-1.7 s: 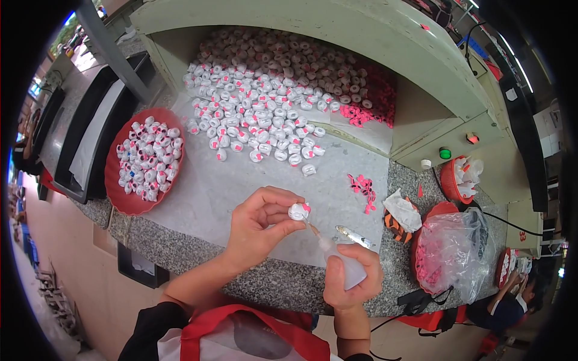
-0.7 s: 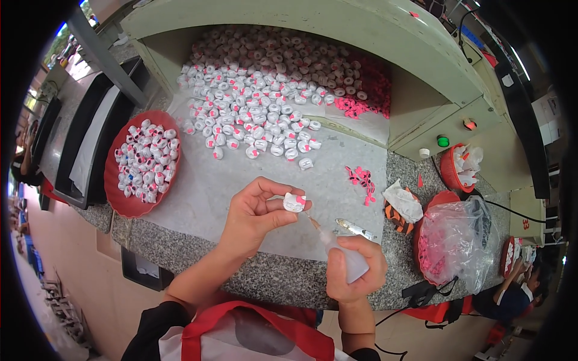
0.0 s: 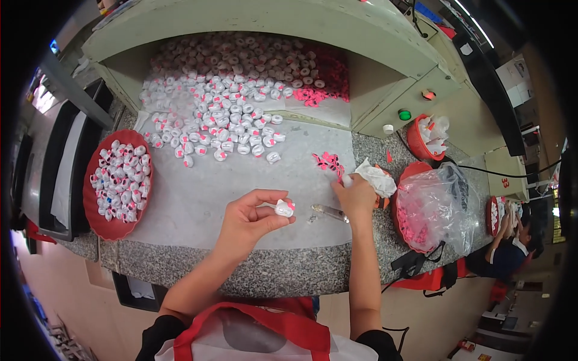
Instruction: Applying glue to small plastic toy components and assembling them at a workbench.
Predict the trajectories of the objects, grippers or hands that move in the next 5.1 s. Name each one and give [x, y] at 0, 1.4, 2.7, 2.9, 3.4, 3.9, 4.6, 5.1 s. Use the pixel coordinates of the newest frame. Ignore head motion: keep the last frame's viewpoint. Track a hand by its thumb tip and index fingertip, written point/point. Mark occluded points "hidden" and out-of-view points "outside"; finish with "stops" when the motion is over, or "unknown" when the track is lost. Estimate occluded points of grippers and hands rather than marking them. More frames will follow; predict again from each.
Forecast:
translucent glue bottle: [347, 180] [323, 216] [319, 211] [318, 212] [307, 193] [307, 198] [340, 240] [331, 240]
white and pink toy part: [284, 208] [289, 208] [286, 209] [285, 208] [276, 189] hidden hidden hidden
white and pink toy part: [188, 162] [188, 162] [188, 162] [188, 162] [188, 162] [184, 159] [279, 193] [280, 196]
left hand: [284, 222]/[283, 194] [283, 215]/[288, 197] [282, 215]/[281, 203] [282, 215]/[282, 203] [274, 194]/[275, 186] [188, 165]/[179, 153] [277, 202]/[278, 176] [278, 208]/[278, 182]
right hand: [342, 181]/[350, 175] [296, 216]/[299, 203] [291, 213]/[294, 200] [290, 215]/[293, 203] [284, 191]/[284, 186] [290, 202]/[299, 184] [327, 243]/[338, 223] [316, 235]/[330, 221]

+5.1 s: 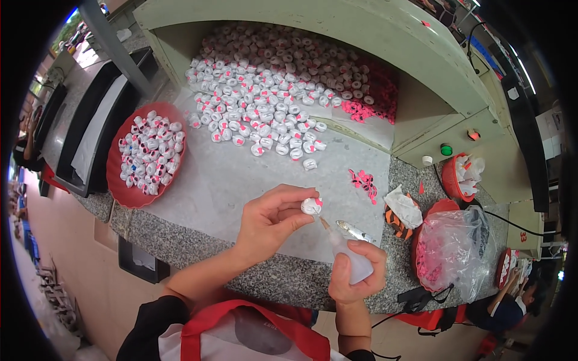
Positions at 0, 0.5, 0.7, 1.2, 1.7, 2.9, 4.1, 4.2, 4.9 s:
translucent glue bottle: [352, 262] [347, 264] [349, 263] [352, 265] [353, 266] [364, 182] [351, 225] [350, 226] [347, 228]
right hand: [338, 253]/[356, 242] [333, 254]/[350, 243] [335, 253]/[350, 242] [337, 255]/[354, 244] [339, 256]/[355, 247] [356, 184]/[363, 178] [322, 216]/[331, 210] [321, 215]/[331, 209] [320, 218]/[326, 210]

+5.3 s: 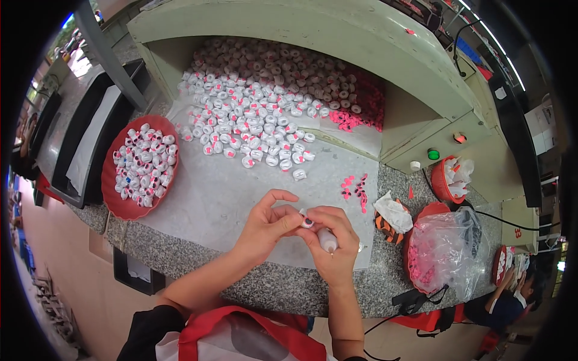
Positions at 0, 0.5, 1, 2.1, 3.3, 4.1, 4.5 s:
translucent glue bottle: [327, 240] [340, 232] [319, 221] [342, 258] [333, 262] stops
white and pink toy part: [306, 220] [309, 225] [256, 177] hidden hidden hidden hidden
left hand: [295, 217]/[297, 197] [301, 234]/[303, 217] [244, 183]/[242, 173] [283, 213]/[284, 185] [285, 221]/[289, 198] stops
right hand: [306, 226]/[314, 213] [312, 229]/[318, 216] [300, 212]/[306, 206] [333, 253]/[346, 236] [317, 253]/[329, 244] stops

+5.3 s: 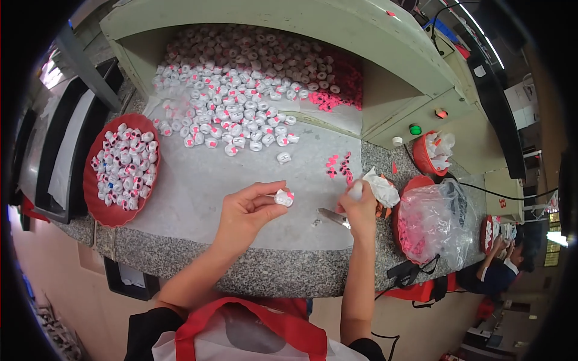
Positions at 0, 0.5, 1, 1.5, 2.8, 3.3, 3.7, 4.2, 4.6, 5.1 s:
translucent glue bottle: [356, 190] [349, 176] [364, 185] [347, 197] [325, 214] [316, 200] [327, 206] [326, 212] [319, 198] [323, 207]
white and pink toy part: [284, 197] [283, 194] [282, 192] [281, 189] [292, 203] [286, 192] [293, 203] [294, 205] [288, 193] [291, 201]
small pink and black piece: hidden hidden hidden [312, 195] hidden [288, 192] hidden hidden hidden hidden
right hand: [343, 187]/[345, 182] [334, 179]/[343, 173] [343, 184]/[346, 172] [315, 196]/[320, 190] [298, 213]/[302, 201] [290, 200]/[296, 188] [300, 207]/[302, 196] [295, 214]/[300, 197] [292, 199]/[294, 188] [292, 206]/[298, 197]

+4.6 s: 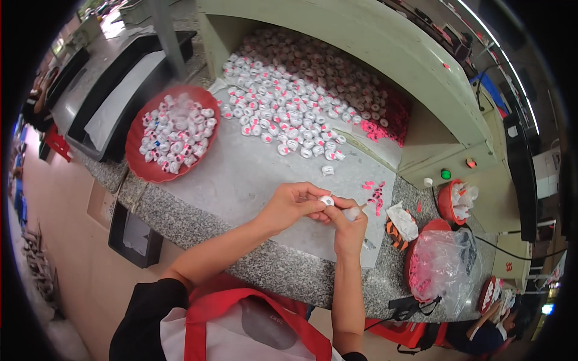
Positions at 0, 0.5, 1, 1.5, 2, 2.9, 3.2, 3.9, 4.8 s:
translucent glue bottle: [351, 213] [355, 220] [348, 214] [367, 216] [355, 251] [355, 251] [356, 252] [360, 254] [378, 195]
white and pink toy part: [326, 201] [329, 208] [197, 119] hidden hidden hidden hidden hidden hidden
white and pink toy part: [284, 149] [284, 149] [284, 149] [325, 189] [323, 198] [324, 200] [321, 199] [322, 201] [325, 210]
left hand: [322, 204]/[329, 195] [322, 211]/[328, 200] [227, 135]/[226, 122] [318, 194]/[327, 183] [316, 209]/[326, 185] [316, 208]/[326, 190] [315, 208]/[325, 190] [316, 214]/[322, 191] [321, 218]/[327, 200]
right hand: [328, 207]/[331, 199] [328, 213]/[335, 206] [329, 206]/[338, 198] [361, 221]/[372, 207] [342, 247]/[358, 236] [341, 243]/[356, 234] [344, 242]/[358, 233] [348, 245]/[362, 236] [373, 194]/[377, 193]

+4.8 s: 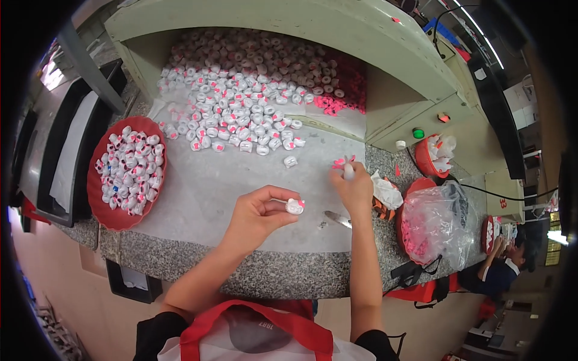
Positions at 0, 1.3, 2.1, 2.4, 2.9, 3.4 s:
translucent glue bottle: [349, 171] [336, 210] [331, 217] [330, 217] [325, 221] [336, 214]
left hand: [292, 216]/[294, 195] [291, 211]/[293, 189] [295, 214]/[303, 198] [294, 215]/[301, 198] [287, 201]/[293, 191] [296, 223]/[298, 207]
right hand: [343, 172]/[347, 169] [305, 209]/[311, 203] [305, 217]/[309, 204] [304, 217]/[307, 206] [301, 214]/[307, 199] [309, 217]/[310, 207]

